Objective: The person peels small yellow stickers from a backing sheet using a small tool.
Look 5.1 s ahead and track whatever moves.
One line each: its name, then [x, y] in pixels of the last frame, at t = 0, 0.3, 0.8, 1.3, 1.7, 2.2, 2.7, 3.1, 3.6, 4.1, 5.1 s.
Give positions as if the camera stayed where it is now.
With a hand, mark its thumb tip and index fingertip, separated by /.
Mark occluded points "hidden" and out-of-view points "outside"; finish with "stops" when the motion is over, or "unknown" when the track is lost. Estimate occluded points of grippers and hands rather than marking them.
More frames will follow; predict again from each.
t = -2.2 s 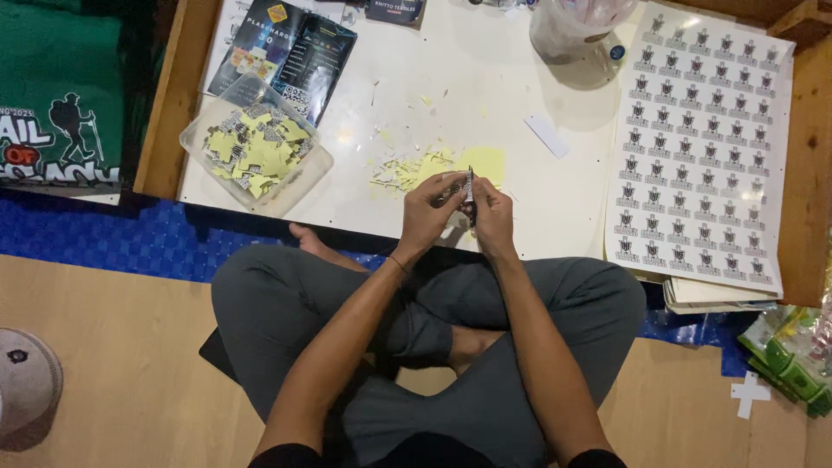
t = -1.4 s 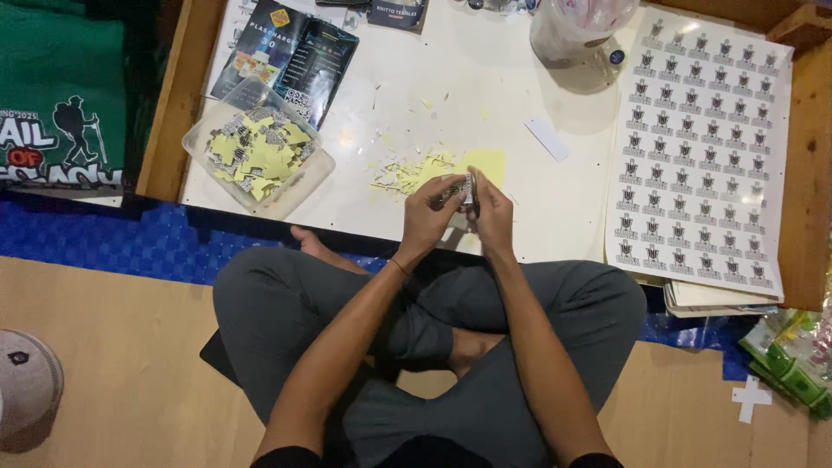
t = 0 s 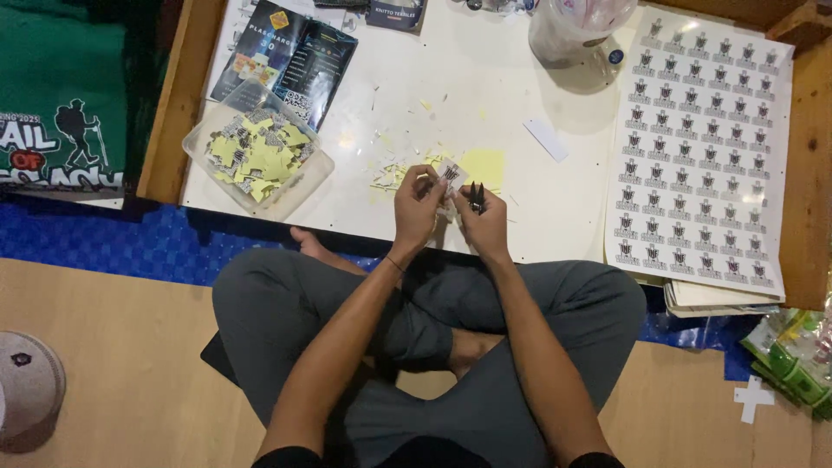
small black snips: [477, 198] [469, 201] [456, 205] [459, 204] [457, 204] [457, 204] [458, 204] [457, 204] [458, 204] stops
left hand: [444, 180]/[439, 175] [445, 179]/[443, 164] [448, 182]/[443, 163] [453, 185]/[446, 165] [451, 184]/[443, 164] [451, 185]/[444, 166] [452, 186]/[443, 166] [453, 187]/[444, 167] [453, 187]/[445, 168] [453, 187]/[445, 168] [463, 189]/[456, 172]
right hand: [454, 192]/[458, 194] [477, 178]/[457, 174] [459, 191]/[454, 177] [465, 190]/[452, 181] [464, 187]/[449, 186] [464, 190]/[454, 176] [466, 187]/[456, 175] [463, 184]/[454, 169] [466, 187]/[458, 173] [466, 188]/[458, 173] [471, 187]/[467, 173]

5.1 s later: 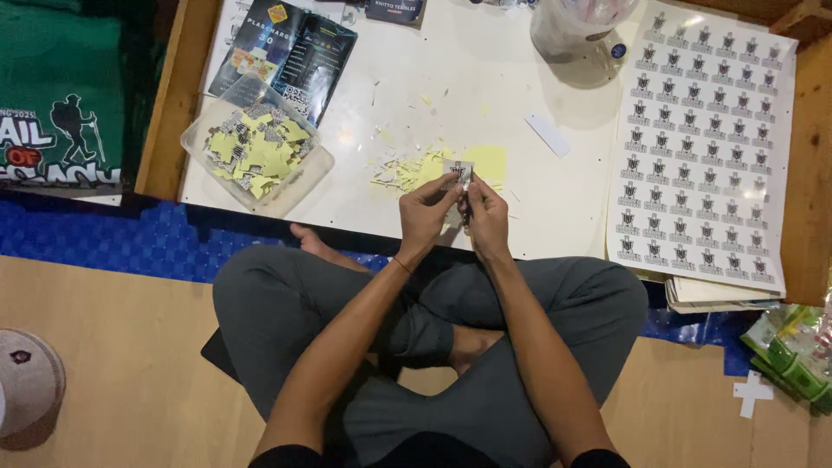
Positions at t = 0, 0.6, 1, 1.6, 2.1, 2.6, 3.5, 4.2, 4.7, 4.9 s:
small black snips: [465, 204] [468, 206] [469, 204] [483, 196] [486, 194] [480, 195] [474, 197] [460, 195] stops
left hand: [465, 187]/[458, 169] [465, 191]/[458, 174] [464, 191]/[457, 174] [438, 180]/[445, 165] [445, 179]/[432, 164] [444, 178]/[443, 160] [446, 177]/[445, 159] [450, 180]/[452, 162] [455, 182]/[457, 165] [457, 184]/[458, 166]
right hand: [472, 184]/[468, 170] [475, 183]/[470, 169] [476, 183]/[472, 169] [464, 184]/[474, 163] [457, 190]/[466, 191] [460, 186]/[459, 183] [459, 184]/[461, 170] [464, 185]/[451, 201] [472, 185]/[464, 170] [471, 186]/[468, 166]

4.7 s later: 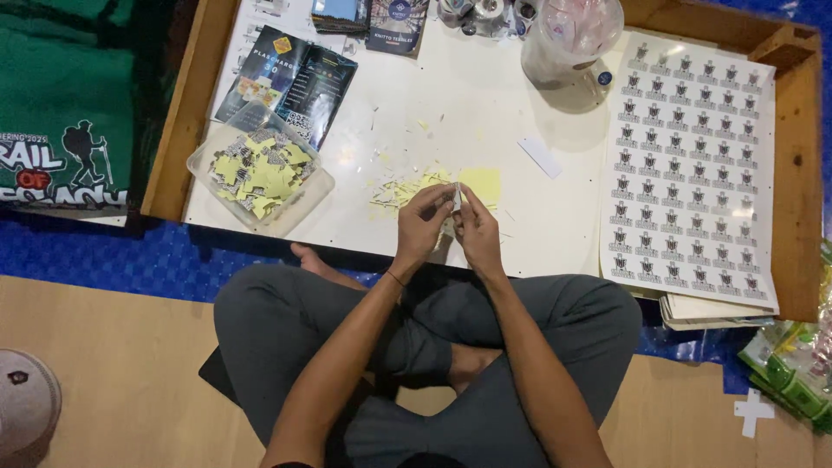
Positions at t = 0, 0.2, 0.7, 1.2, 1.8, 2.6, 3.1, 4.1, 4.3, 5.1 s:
small black snips: [460, 214] [460, 215] [463, 216] [465, 217] [465, 219] [464, 220] [465, 219] [482, 211] [491, 208] [458, 215]
right hand: [467, 204]/[459, 190] [466, 205]/[463, 186] [467, 202]/[465, 184] [470, 201]/[468, 183] [470, 201]/[469, 182] [470, 201]/[468, 182] [470, 201]/[466, 185] [469, 207]/[468, 202] [477, 199]/[478, 199] [463, 201]/[454, 221]

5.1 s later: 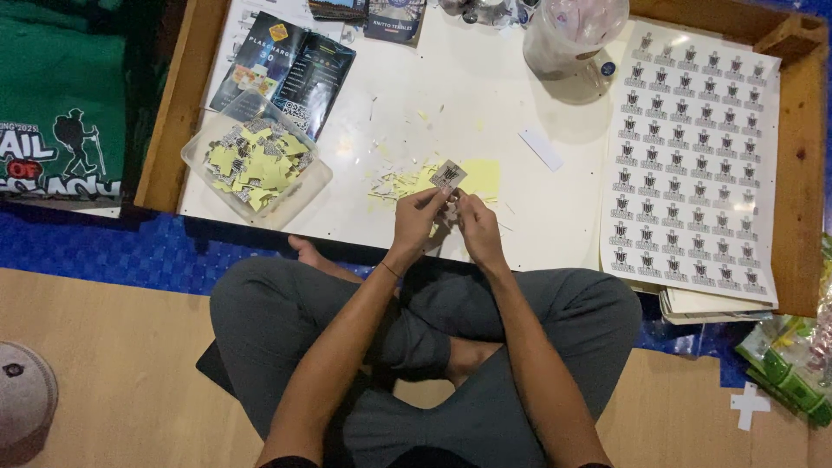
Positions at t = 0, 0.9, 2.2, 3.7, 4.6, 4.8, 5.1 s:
small black snips: [459, 208] [461, 207] [474, 210] [479, 207] [486, 203] stops
left hand: [448, 188]/[451, 191] [452, 192]/[454, 194] [461, 195]/[457, 205] [459, 199]/[457, 208] [455, 196]/[456, 204] [460, 199]/[457, 208] [466, 201]/[464, 207]
right hand: [464, 194]/[455, 214] [460, 193]/[451, 214] [463, 197]/[459, 219] [469, 195]/[461, 210] [462, 194]/[464, 192] stops

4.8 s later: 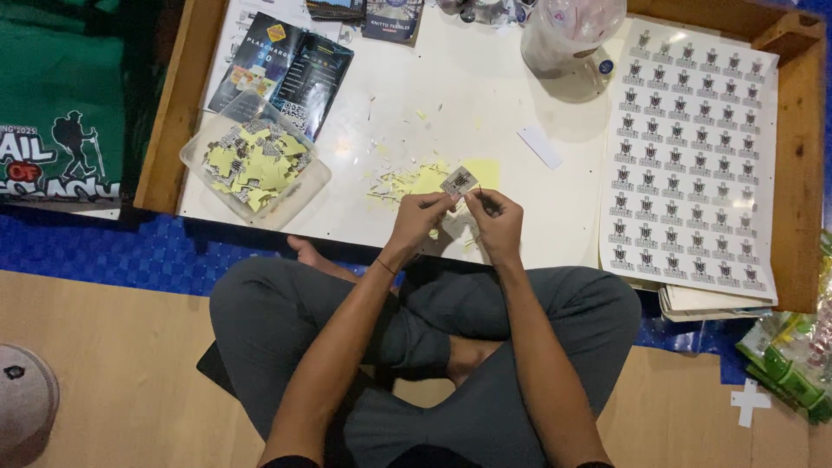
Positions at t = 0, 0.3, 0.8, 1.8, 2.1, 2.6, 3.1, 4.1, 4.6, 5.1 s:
small black snips: [487, 204] [487, 204] [486, 201] [468, 215] [470, 216] [466, 214] [469, 214] [469, 216] [471, 211] [480, 204]
left hand: [458, 199]/[455, 208] [464, 200]/[462, 207] [455, 196]/[454, 188] [452, 191]/[445, 199] [453, 192]/[450, 193] [453, 192]/[449, 191] [455, 195]/[450, 193] [454, 196]/[449, 200] [453, 194]/[448, 193] [455, 192]/[451, 185]
right hand: [463, 194]/[466, 193] [465, 194]/[467, 193] [467, 199]/[469, 201] [463, 200]/[455, 219] [468, 198]/[462, 222] [464, 198]/[464, 223] [466, 197]/[467, 225] [467, 199]/[468, 225] [470, 199]/[462, 211] [461, 199]/[464, 199]

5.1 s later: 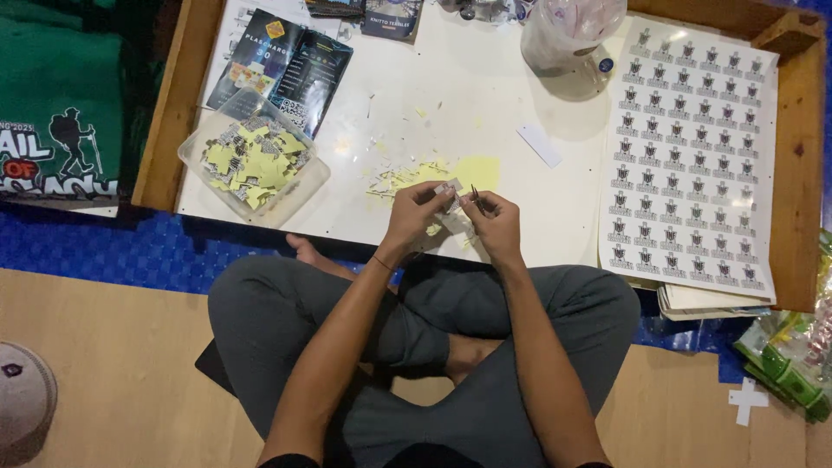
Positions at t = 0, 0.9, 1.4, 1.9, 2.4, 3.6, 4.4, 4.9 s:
left hand: [455, 191]/[451, 184] [454, 188]/[448, 184] [456, 189]/[451, 178] [449, 183]/[446, 181] [451, 186]/[447, 184] [455, 196]/[454, 194] [452, 192]/[447, 178] [458, 201]/[455, 204]
right hand: [461, 198]/[464, 198] [469, 194]/[463, 219] [468, 195]/[460, 219] [467, 197]/[461, 222] [468, 198]/[462, 222] [470, 196]/[461, 221] [445, 204]/[447, 202] [470, 195]/[464, 199]

